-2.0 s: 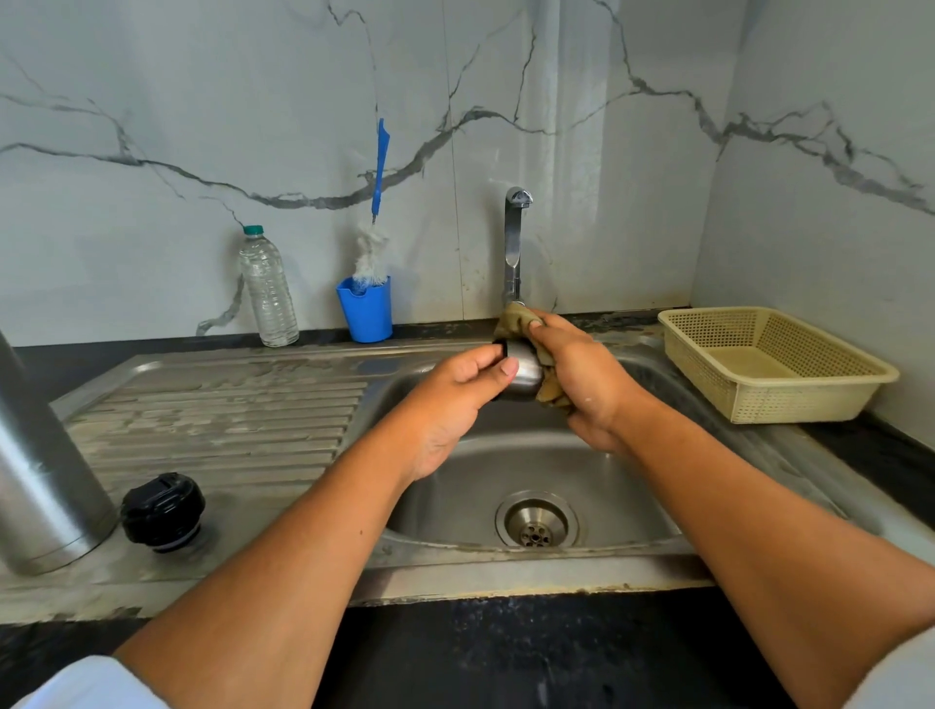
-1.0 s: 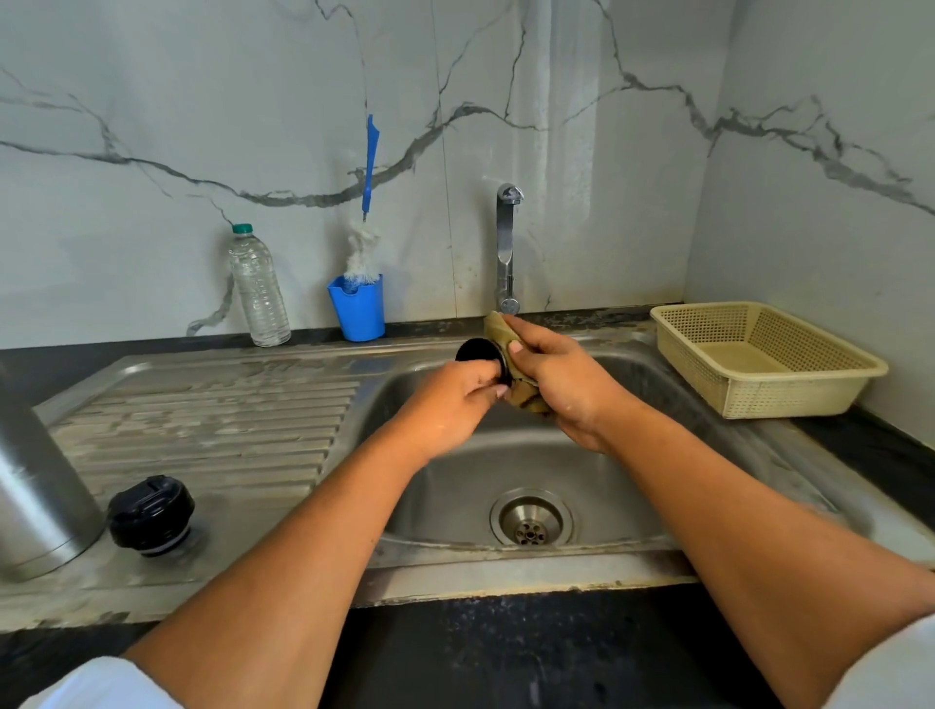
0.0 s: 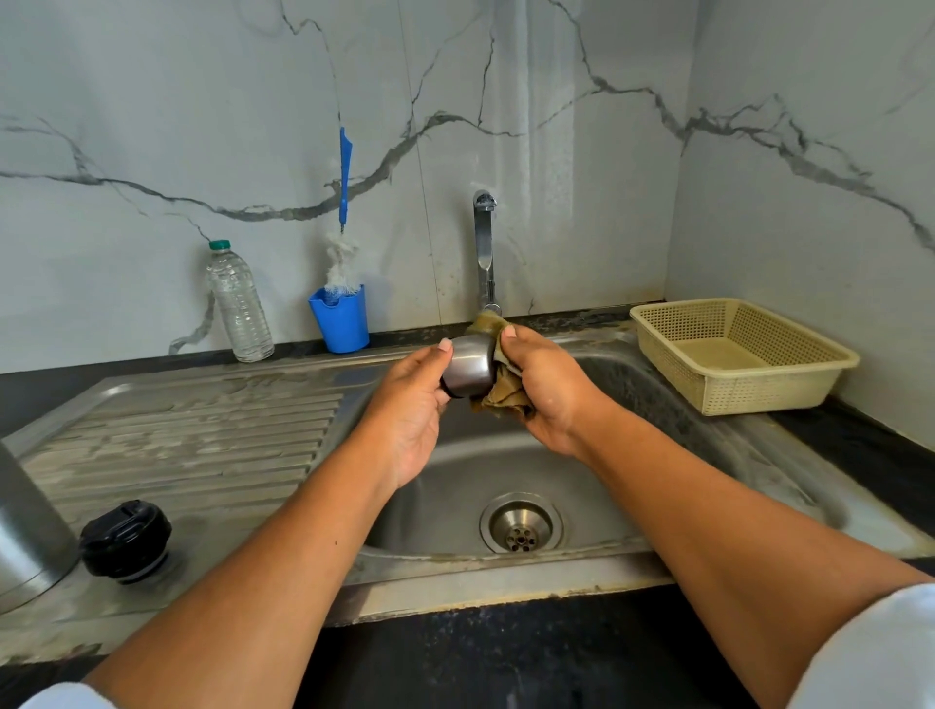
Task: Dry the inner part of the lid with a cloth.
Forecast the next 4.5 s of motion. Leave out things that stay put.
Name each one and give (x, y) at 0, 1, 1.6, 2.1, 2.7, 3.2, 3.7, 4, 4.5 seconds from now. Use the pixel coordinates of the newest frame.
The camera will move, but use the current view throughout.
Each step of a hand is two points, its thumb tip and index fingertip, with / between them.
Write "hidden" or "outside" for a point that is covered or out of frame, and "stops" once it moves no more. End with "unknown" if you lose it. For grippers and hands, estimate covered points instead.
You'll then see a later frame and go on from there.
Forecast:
steel thermos cup lid: (467, 365) (476, 364) (464, 362) (490, 350) (497, 357) (488, 366) (501, 351) (494, 370) (501, 364)
olive-brown cloth: (500, 368) (510, 368) (508, 377) (522, 360) (526, 399) (525, 379) (530, 398) (530, 375) (531, 398)
left hand: (452, 348)/(467, 348) (459, 351)/(478, 347) (467, 383)/(481, 365) (486, 371)/(500, 356) (489, 384)/(495, 389) (482, 391)/(496, 383) (485, 389)/(507, 384) (472, 416)/(499, 409) (505, 402)/(511, 378)
right hand: (504, 331)/(476, 337) (505, 334)/(473, 347) (513, 363)/(486, 366) (523, 328)/(486, 333) (519, 371)/(492, 387) (522, 343)/(493, 361) (528, 360)/(495, 368) (519, 340)/(503, 362) (506, 366)/(498, 373)

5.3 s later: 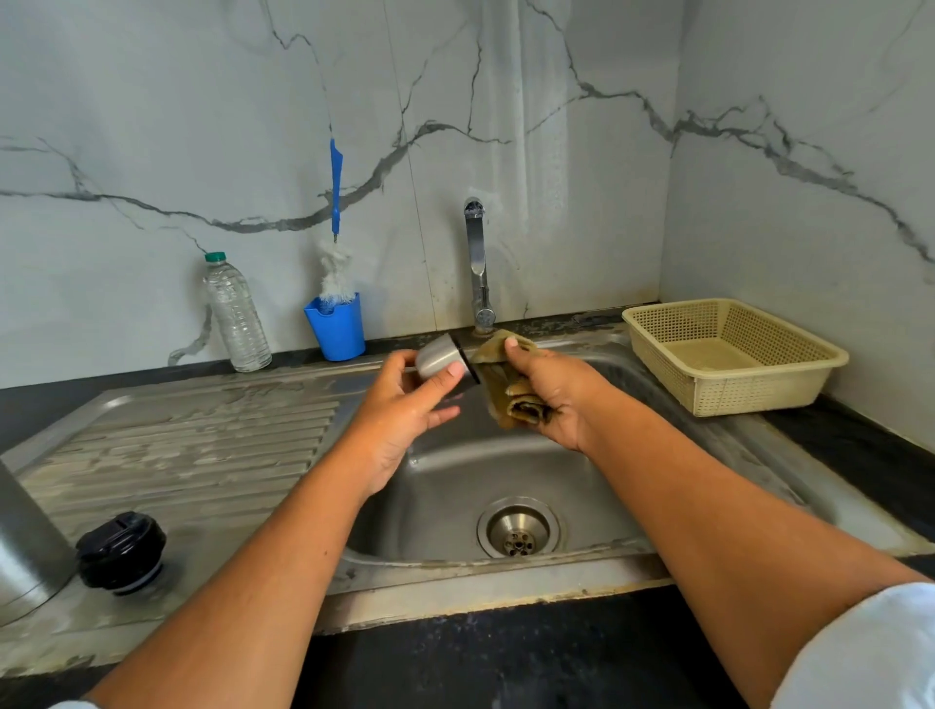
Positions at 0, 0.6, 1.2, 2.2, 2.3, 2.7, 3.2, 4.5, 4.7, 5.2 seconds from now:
steel thermos cup lid: (446, 364) (431, 381) (409, 400) (424, 369) (426, 369) (413, 374) (428, 383) (451, 373) (452, 372) (423, 386)
olive-brown cloth: (507, 382) (478, 400) (418, 398) (450, 412) (456, 398) (454, 408) (451, 422) (499, 393) (493, 396) (447, 402)
left hand: (459, 375)/(443, 358) (434, 347)/(444, 352) (408, 363)/(418, 394) (381, 329)/(434, 352) (389, 330)/(443, 381) (385, 323)/(441, 387) (423, 338)/(441, 369) (455, 399)/(460, 338) (452, 404)/(456, 331) (418, 339)/(442, 374)
right hand: (500, 344)/(497, 362) (459, 368)/(454, 370) (456, 429)/(396, 426) (413, 404)/(414, 381) (429, 405)/(420, 374) (454, 404)/(420, 396) (415, 399)/(417, 397) (470, 363)/(456, 369) (459, 364)/(456, 372) (437, 422)/(420, 407)

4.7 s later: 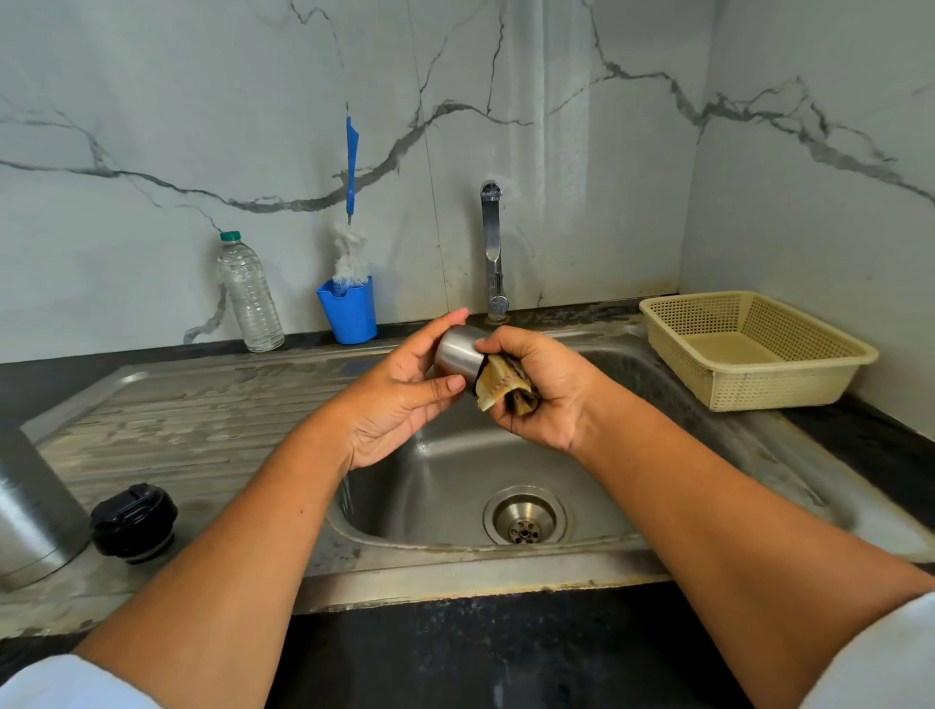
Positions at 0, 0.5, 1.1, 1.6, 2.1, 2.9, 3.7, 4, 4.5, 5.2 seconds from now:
steel thermos cup lid: (463, 357) (433, 371) (423, 356) (443, 380) (425, 366) (419, 381) (420, 367) (425, 376) (434, 383) (407, 359)
olive-brown cloth: (504, 383) (457, 388) (452, 388) (458, 372) (463, 358) hidden (435, 384) (441, 381) (450, 419) (489, 355)
left hand: (463, 389)/(468, 316) (430, 322)/(453, 359) (416, 317)/(448, 344) (449, 343)/(452, 379) (416, 335)/(436, 365) (425, 344)/(432, 383) (408, 325)/(428, 361) (420, 344)/(432, 379) (424, 340)/(431, 370) (390, 322)/(407, 346)
right hand: (470, 349)/(467, 358) (446, 407)/(430, 391) (437, 371)/(413, 358) (471, 388)/(442, 382) (470, 350)/(487, 333) (451, 399)/(402, 390) (445, 402)/(410, 390) (460, 387)/(421, 378) (452, 429)/(437, 419) (492, 351)/(462, 344)

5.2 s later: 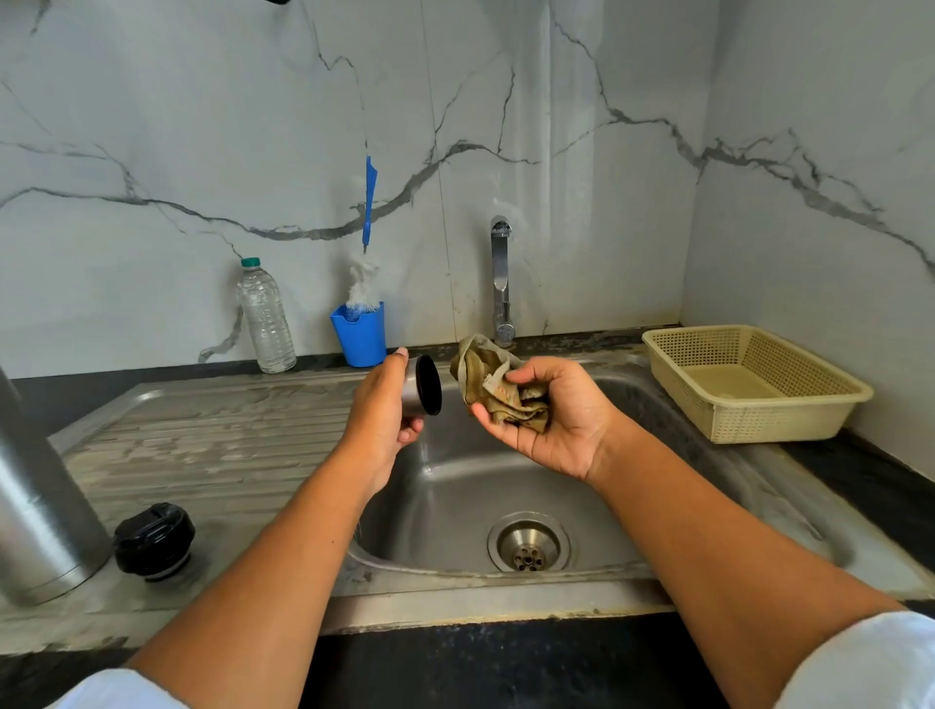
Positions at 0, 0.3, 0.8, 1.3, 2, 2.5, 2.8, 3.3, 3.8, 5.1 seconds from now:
steel thermos cup lid: (419, 386) (413, 392) (438, 427) (437, 424) (436, 414) (429, 423) (436, 433) (432, 428) (439, 398) (563, 396)
olive-brown cloth: (498, 384) (483, 389) (469, 380) (477, 413) (482, 411) (495, 416) (499, 415) (497, 412) (588, 341) (719, 385)
left hand: (404, 351)/(419, 373) (407, 364)/(423, 375) (461, 371)/(466, 380) (469, 388)/(473, 364) (457, 376)/(458, 369) (461, 382)/(460, 375) (475, 393)/(468, 394) (458, 383)/(462, 390) (410, 355)/(452, 377) (553, 368)/(565, 376)
right hand: (501, 381)/(472, 373) (492, 376)/(473, 362) (484, 401)/(461, 383) (481, 393)/(469, 344) (477, 389)/(474, 368) (492, 370)/(492, 367) (492, 373)/(490, 369) (491, 415)/(492, 399) (593, 321)/(584, 325) (690, 389)/(697, 398)

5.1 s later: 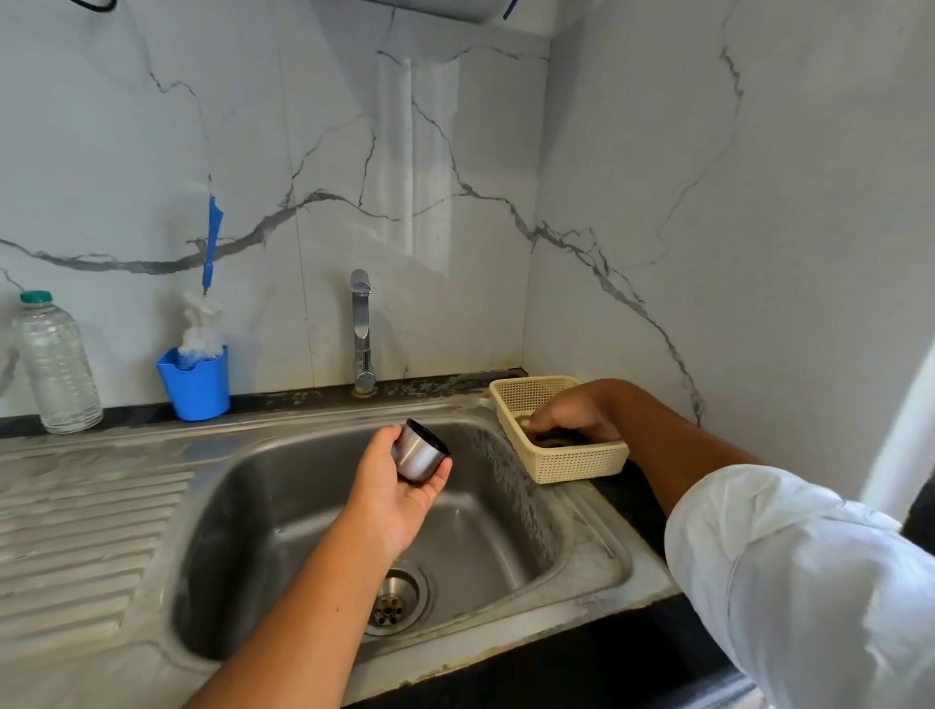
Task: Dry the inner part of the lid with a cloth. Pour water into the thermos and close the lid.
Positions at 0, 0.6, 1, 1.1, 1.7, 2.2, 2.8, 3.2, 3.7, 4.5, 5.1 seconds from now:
steel thermos cup lid: (419, 452) (417, 441) (414, 418) (397, 411) outside outside (14, 643) (29, 646) (33, 647) (44, 645) (44, 645)
left hand: (410, 426)/(422, 432) (407, 415)/(421, 426) (399, 395)/(412, 405) (382, 392)/(394, 397) outside outside outside outside outside outside outside
right hand: (525, 437)/(531, 442) (544, 446)/(524, 410) (456, 363)/(463, 353) (400, 395)/(410, 364) outside outside/(24, 547) outside outside/(10, 596) outside/(28, 573) outside/(5, 527) outside

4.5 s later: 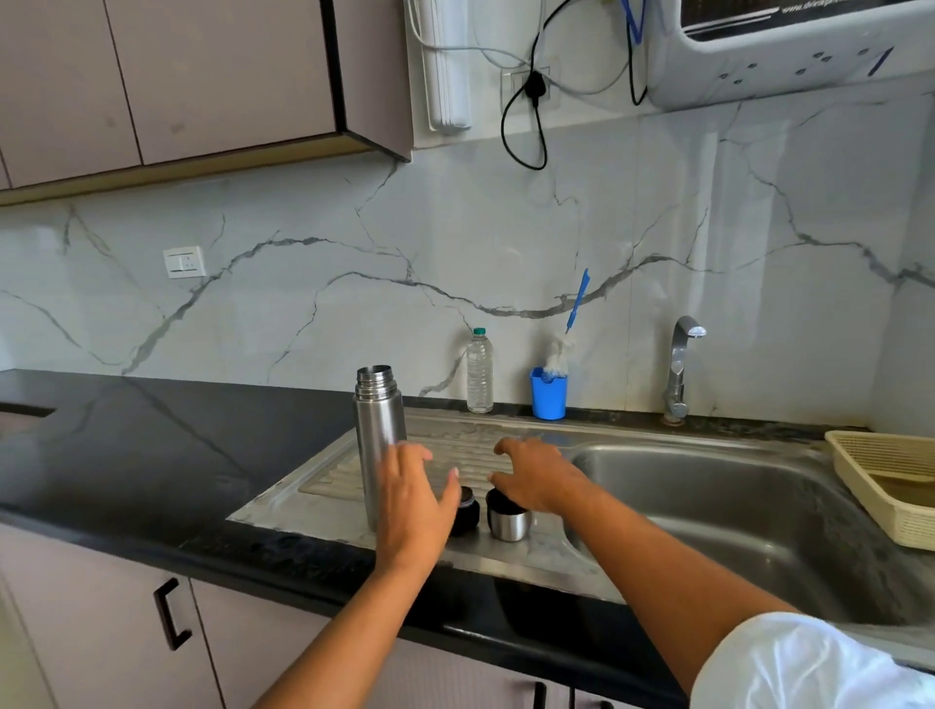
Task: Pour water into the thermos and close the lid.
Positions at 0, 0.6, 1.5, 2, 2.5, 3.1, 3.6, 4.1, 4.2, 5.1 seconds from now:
steel thermos body: (380, 443) (392, 436) (425, 358) (443, 393) (448, 405) stops
clear plastic water bottle: (479, 373) (479, 373) (479, 373) (479, 373) (479, 373) (479, 373) (478, 373) (452, 361) (443, 350) (393, 352)
green bottle cap: (479, 332) (479, 332) (479, 332) (479, 332) (479, 332) (479, 332) (479, 333) (451, 310) (445, 297) (430, 285)
left hand: (456, 472)/(429, 458) (418, 413)/(379, 400) (444, 370)/(425, 333) (465, 392)/(443, 362) (470, 404)/(447, 373) (439, 346)/(436, 354) (441, 335)/(439, 349) (465, 345)/(443, 335) (460, 340)/(439, 324) (412, 336)/(416, 308)
right hand: (490, 476)/(498, 446) (424, 380)/(419, 371) (427, 360)/(436, 329) (445, 374)/(451, 353) (451, 380)/(453, 360) (464, 325)/(473, 331) (476, 342)/(479, 333) (439, 312)/(455, 312) (433, 297)/(450, 298) (429, 295)/(421, 287)

